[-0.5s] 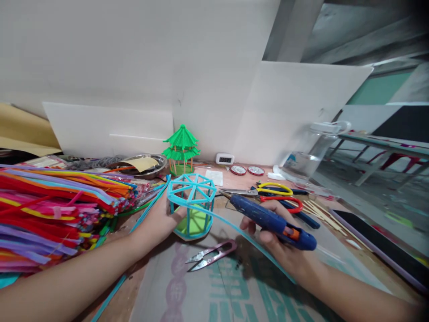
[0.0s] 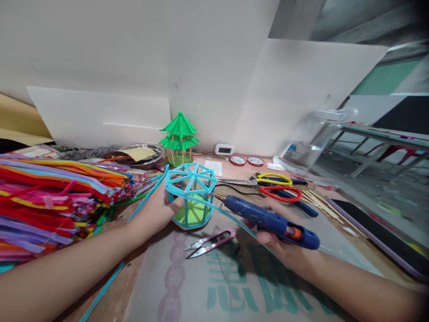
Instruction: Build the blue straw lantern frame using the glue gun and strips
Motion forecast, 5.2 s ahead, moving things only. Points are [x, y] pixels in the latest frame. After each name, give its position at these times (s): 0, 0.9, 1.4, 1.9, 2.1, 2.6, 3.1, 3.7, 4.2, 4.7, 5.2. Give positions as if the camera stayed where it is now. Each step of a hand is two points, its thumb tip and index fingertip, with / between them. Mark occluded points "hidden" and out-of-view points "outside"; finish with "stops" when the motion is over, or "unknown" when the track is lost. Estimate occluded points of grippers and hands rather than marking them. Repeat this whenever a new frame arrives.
blue lantern frame with green base: [191, 195] [191, 195] [191, 195] [194, 199] [195, 199] [196, 199] [196, 197] [196, 198] [198, 201] [196, 198] [204, 200]
dark blue glue gun: [269, 222] [264, 219] [258, 211] [267, 162] [240, 148] [228, 158] stops
long light blue strip: [231, 216] [231, 216] [231, 216] [231, 216] [231, 216] [231, 216] [231, 216] [218, 206] stops
left hand: [190, 195]/[188, 176] [191, 194]/[189, 178] [190, 195]/[189, 179] [194, 199]/[193, 172] [194, 199]/[196, 175] [194, 202]/[196, 174] [194, 202]/[194, 177] [195, 203]/[198, 178] [201, 206]/[204, 184] [184, 210]/[190, 173] [213, 211]/[216, 197]
right hand: [255, 235]/[254, 222] [249, 232]/[255, 224] [242, 217]/[252, 222] [257, 168]/[247, 171] [235, 153]/[236, 154] [229, 166]/[234, 161] [232, 236]/[246, 217] [233, 207]/[228, 211] [226, 201]/[224, 190] [226, 203]/[222, 188] [226, 205]/[222, 188]

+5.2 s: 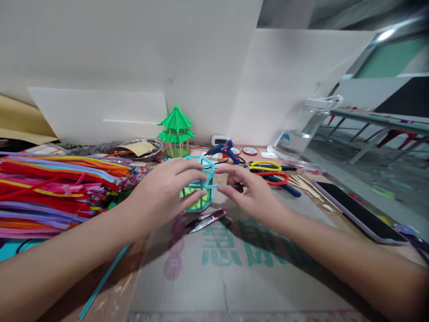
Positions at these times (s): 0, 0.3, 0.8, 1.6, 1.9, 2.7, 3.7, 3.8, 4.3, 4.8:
left hand: [205, 191]/[208, 180] [198, 192]/[206, 185] [193, 187]/[196, 178] [188, 184]/[194, 179] [191, 184]/[202, 176] [192, 185]/[196, 177] [196, 189]/[205, 178] [197, 191]/[204, 181] [196, 185]/[202, 181] [195, 186]/[200, 173]

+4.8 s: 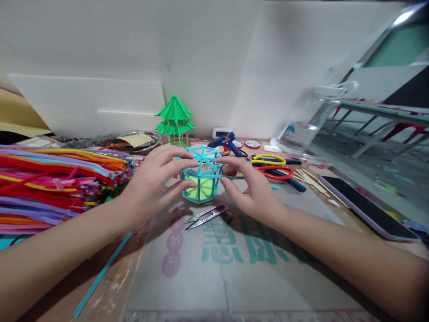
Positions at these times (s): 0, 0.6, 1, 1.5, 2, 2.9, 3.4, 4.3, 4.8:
long light blue strip: [216, 176] [237, 184] [234, 179] [233, 178] [232, 178] [231, 181] [231, 180] [230, 182] [231, 186]
left hand: [194, 181]/[199, 167] [174, 162]/[180, 158] [183, 172]/[185, 163] [182, 169]/[180, 170] [182, 170]/[181, 165] [180, 163]/[180, 169] [180, 163]/[179, 169] [179, 164]/[179, 167] [185, 170]/[189, 161]
right hand: [223, 178]/[217, 161] [212, 195]/[223, 199] [215, 183]/[213, 176] [215, 185]/[209, 183] [215, 185]/[209, 184] [211, 186]/[207, 187] [211, 186]/[207, 188] [210, 187]/[208, 189] [210, 187]/[210, 192]

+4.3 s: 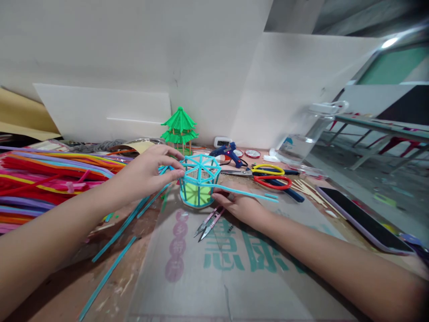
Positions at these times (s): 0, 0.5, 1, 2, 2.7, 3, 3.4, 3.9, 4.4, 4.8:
long light blue strip: [231, 190] [232, 194] [237, 198] [237, 199] [238, 198] [237, 196] [237, 199] [236, 198] [239, 204] [238, 205]
left hand: [185, 172]/[184, 175] [191, 178]/[194, 169] [193, 184]/[198, 175] [191, 183]/[194, 180] stops

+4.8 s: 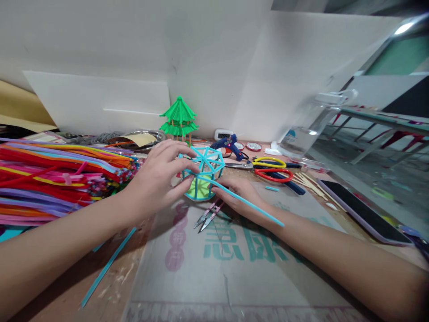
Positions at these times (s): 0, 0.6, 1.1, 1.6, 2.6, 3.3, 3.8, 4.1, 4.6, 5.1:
dark blue glue gun: [227, 144] [227, 144] [227, 144] [227, 144] [255, 186] [249, 192] stops
long light blue strip: [239, 198] [239, 193] [235, 190] [240, 191] [233, 198] [231, 199] [230, 196] stops
right hand: [212, 188]/[208, 191] [213, 188]/[211, 191] [252, 156]/[250, 148] [228, 154]/[231, 146] [241, 195]/[245, 188] [234, 199]/[242, 195] [234, 198]/[244, 196] stops

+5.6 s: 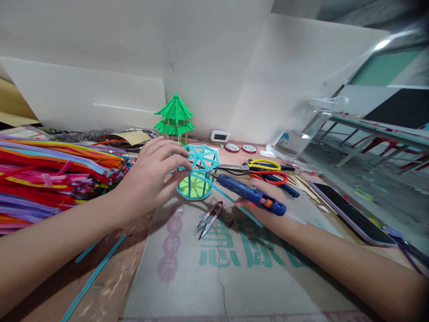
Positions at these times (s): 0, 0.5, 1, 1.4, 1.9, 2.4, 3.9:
dark blue glue gun: [249, 194] [248, 192] [248, 195] [248, 195] [248, 194] [252, 181] [229, 135]
long light blue strip: [228, 197] [228, 196] [229, 198] [228, 198] [228, 197] [233, 195] [226, 206]
right hand: [231, 196]/[245, 200] [232, 195]/[246, 198] [232, 200]/[241, 197] [230, 200]/[242, 199] [229, 196]/[243, 198] [238, 186]/[246, 189] [226, 140]/[228, 144]

